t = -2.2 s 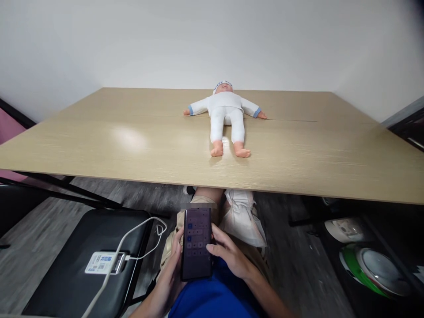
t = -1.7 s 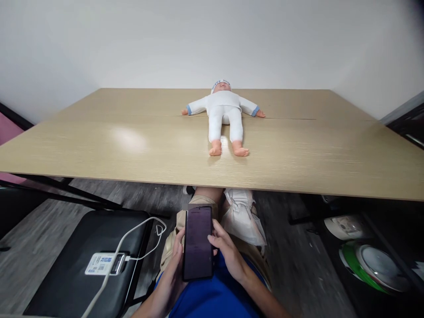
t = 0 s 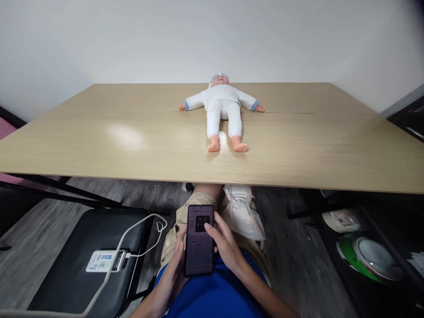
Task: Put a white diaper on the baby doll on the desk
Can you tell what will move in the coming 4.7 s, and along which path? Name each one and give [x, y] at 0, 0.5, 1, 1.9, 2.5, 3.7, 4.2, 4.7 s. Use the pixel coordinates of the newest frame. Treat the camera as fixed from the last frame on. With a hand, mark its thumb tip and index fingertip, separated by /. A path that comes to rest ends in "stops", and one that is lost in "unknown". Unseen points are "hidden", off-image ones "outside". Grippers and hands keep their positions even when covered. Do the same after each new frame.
black smartphone: [200, 239] [204, 235] [207, 233] [206, 235] [208, 235] [212, 237] stops
left hand: [180, 238]/[187, 222] [182, 237]/[188, 219] [182, 237]/[186, 219] [181, 235]/[193, 213] [181, 235]/[196, 213] [183, 241]/[194, 218] [183, 239]/[197, 216] [184, 238]/[198, 215]
right hand: [204, 222]/[200, 217] [206, 234]/[204, 216] [199, 236]/[205, 214] [213, 243]/[207, 215] [218, 243]/[210, 216] [219, 229]/[210, 217] stops

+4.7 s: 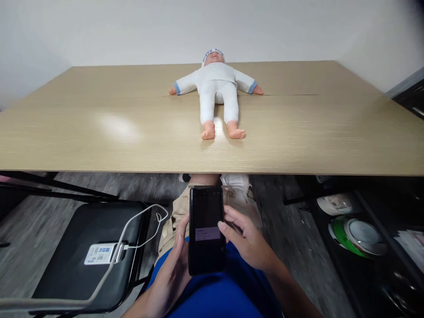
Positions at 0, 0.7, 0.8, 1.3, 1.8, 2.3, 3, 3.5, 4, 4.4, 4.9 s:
right hand: [216, 221]/[205, 211] [216, 221]/[208, 211] [215, 222]/[206, 212] [213, 221]/[206, 212] [211, 221]/[205, 215] [213, 222]/[206, 216] [198, 229]/[204, 205] [200, 228]/[206, 207] [201, 226]/[206, 205] [207, 222]/[206, 207] [223, 223]/[213, 211]

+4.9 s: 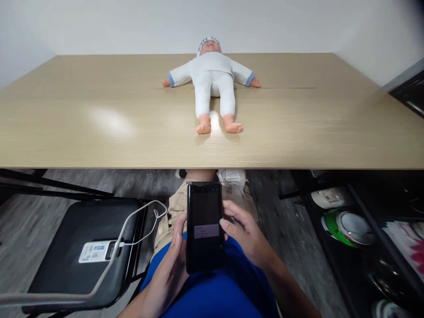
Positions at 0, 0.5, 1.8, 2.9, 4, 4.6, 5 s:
right hand: [218, 219]/[207, 207] [216, 223]/[207, 209] [216, 220]/[208, 207] [213, 221]/[206, 208] [223, 209]/[209, 211] [221, 209]/[210, 213] [222, 202]/[211, 202]

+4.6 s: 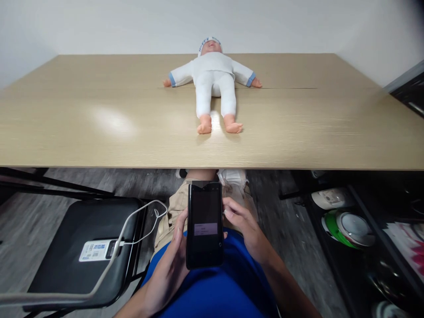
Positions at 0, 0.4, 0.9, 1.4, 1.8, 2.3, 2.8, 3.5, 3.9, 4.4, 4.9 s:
black smartphone: [205, 224] [205, 226] [199, 219] [195, 217] [192, 219] [190, 222] stops
left hand: [175, 225]/[188, 203] [177, 226]/[189, 206] [177, 219]/[185, 203] [174, 216]/[180, 204] [171, 218]/[177, 205] [169, 219]/[177, 206] [171, 219]/[176, 206] [172, 225]/[178, 210] [172, 222]/[178, 207] stops
right hand: [222, 208]/[210, 212] [223, 202]/[211, 202] [212, 188]/[206, 182] [206, 185]/[201, 183] [204, 187]/[198, 185] [202, 189]/[196, 187] [203, 191]/[197, 188] [207, 192]/[200, 191] [203, 208]/[203, 185] [196, 222]/[201, 193] [202, 209]/[198, 199]

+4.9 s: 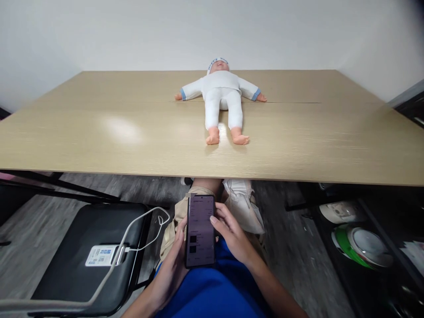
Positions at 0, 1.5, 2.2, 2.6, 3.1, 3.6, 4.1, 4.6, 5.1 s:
left hand: [181, 229]/[186, 213] [184, 231]/[189, 214] [205, 264]/[184, 216] [205, 266]/[184, 217] [204, 264]/[184, 218] [207, 264]/[185, 217] stops
right hand: [211, 217]/[207, 207] [202, 196]/[202, 195] [216, 220]/[207, 214] [213, 202]/[208, 205] [213, 209]/[208, 208] [207, 225]/[207, 210] [208, 235]/[209, 211] [208, 248]/[211, 211] [213, 261]/[214, 216]

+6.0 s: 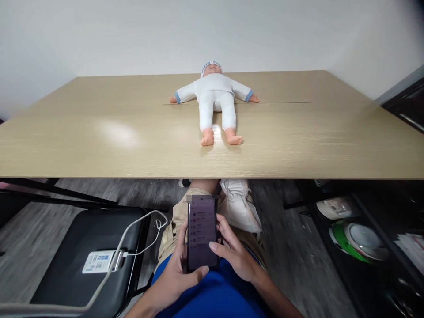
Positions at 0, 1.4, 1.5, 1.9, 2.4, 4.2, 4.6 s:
black smartphone: [202, 234] [202, 235] [202, 236] [201, 234] [202, 235] [136, 214] [139, 209]
left hand: [205, 264]/[183, 217] [210, 268]/[183, 219] [210, 264]/[184, 219] [209, 270]/[183, 218] [208, 270]/[181, 220] [130, 209]/[139, 203] [133, 202]/[144, 199]
right hand: [210, 242]/[206, 216] [208, 227]/[201, 213] [207, 226]/[201, 212] [207, 227]/[200, 214] [209, 222]/[202, 210] [232, 214]/[226, 222] [240, 207]/[241, 217]

